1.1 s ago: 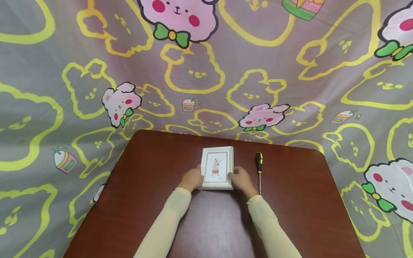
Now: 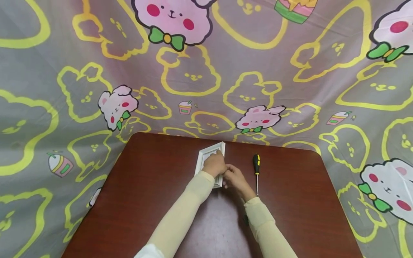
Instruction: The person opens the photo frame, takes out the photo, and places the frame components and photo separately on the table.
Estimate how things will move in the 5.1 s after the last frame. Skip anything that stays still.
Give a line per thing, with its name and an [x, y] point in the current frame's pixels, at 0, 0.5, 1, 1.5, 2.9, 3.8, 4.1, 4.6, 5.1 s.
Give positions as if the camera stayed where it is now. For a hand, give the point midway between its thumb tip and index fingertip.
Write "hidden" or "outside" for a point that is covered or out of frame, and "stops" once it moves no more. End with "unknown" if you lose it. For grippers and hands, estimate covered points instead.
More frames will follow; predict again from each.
white photo frame: [211, 162] [208, 159] [215, 156] [218, 157] [218, 160] [216, 164] [217, 166] [218, 171] [216, 176]
left hand: [223, 159] [217, 157] [218, 152] [221, 152] [207, 147] [201, 156] [201, 158] [202, 164] [201, 170]
right hand: [221, 170] [219, 169] [218, 169] [219, 170] [227, 171] [229, 167] [230, 168] [230, 173] [228, 179]

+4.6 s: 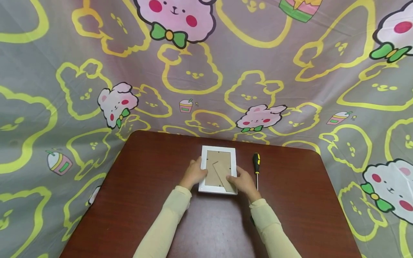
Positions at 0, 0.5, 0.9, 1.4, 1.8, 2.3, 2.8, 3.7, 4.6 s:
black and yellow screwdriver: [257, 170] [257, 170] [257, 170] [257, 170] [257, 170] [256, 170] [256, 170] [260, 167] [256, 159]
left hand: [203, 163] [201, 169] [201, 172] stops
right hand: [230, 172] [228, 178] [227, 180] [227, 179] [252, 157] [259, 157] [255, 157] [261, 150] [266, 152]

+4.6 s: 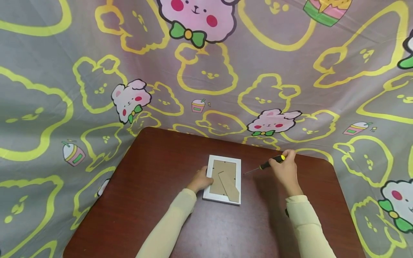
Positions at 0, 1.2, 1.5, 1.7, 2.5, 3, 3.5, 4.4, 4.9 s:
black and yellow screwdriver: [267, 164] [238, 170] [236, 170] [236, 171] [236, 169] [235, 168] [235, 168] [228, 163] [223, 161]
right hand: [278, 158] [250, 170] [248, 170] [248, 171] [245, 168] [244, 166] [243, 165] [233, 161] [226, 157]

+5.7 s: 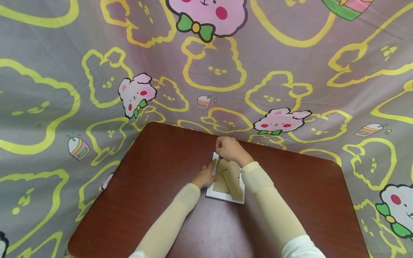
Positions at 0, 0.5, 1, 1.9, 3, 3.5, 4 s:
black and yellow screwdriver: [220, 156] [225, 156] [232, 171] [234, 176] [231, 172] [229, 169] [231, 160]
right hand: [218, 151] [224, 152] [236, 177] [232, 185] [225, 178] [223, 177] [232, 163]

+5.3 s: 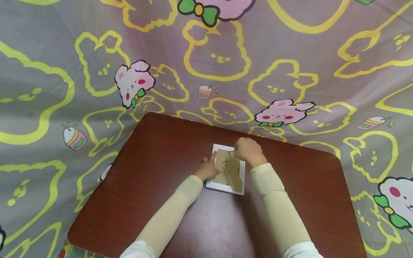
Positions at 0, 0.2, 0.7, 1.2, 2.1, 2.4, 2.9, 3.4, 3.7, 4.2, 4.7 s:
black and yellow screwdriver: [234, 150] [236, 148] [236, 146] [236, 148] [237, 157] [235, 156] [234, 155] [231, 154] [231, 157] [232, 156] [234, 165]
right hand: [239, 153] [241, 148] [241, 141] [241, 147] [236, 140] [234, 140] [232, 138] [229, 136] [230, 139] [231, 142] [232, 155]

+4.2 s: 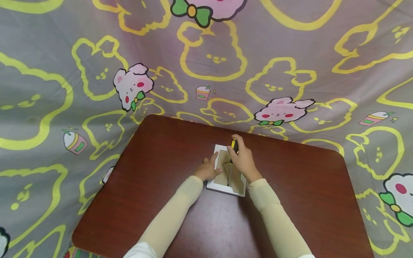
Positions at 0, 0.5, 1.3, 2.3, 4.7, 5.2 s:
black and yellow screwdriver: [232, 156] [233, 165] [234, 155] [234, 174] [217, 164] [214, 163]
right hand: [230, 141] [232, 155] [232, 144] [231, 168] [205, 163] [204, 164]

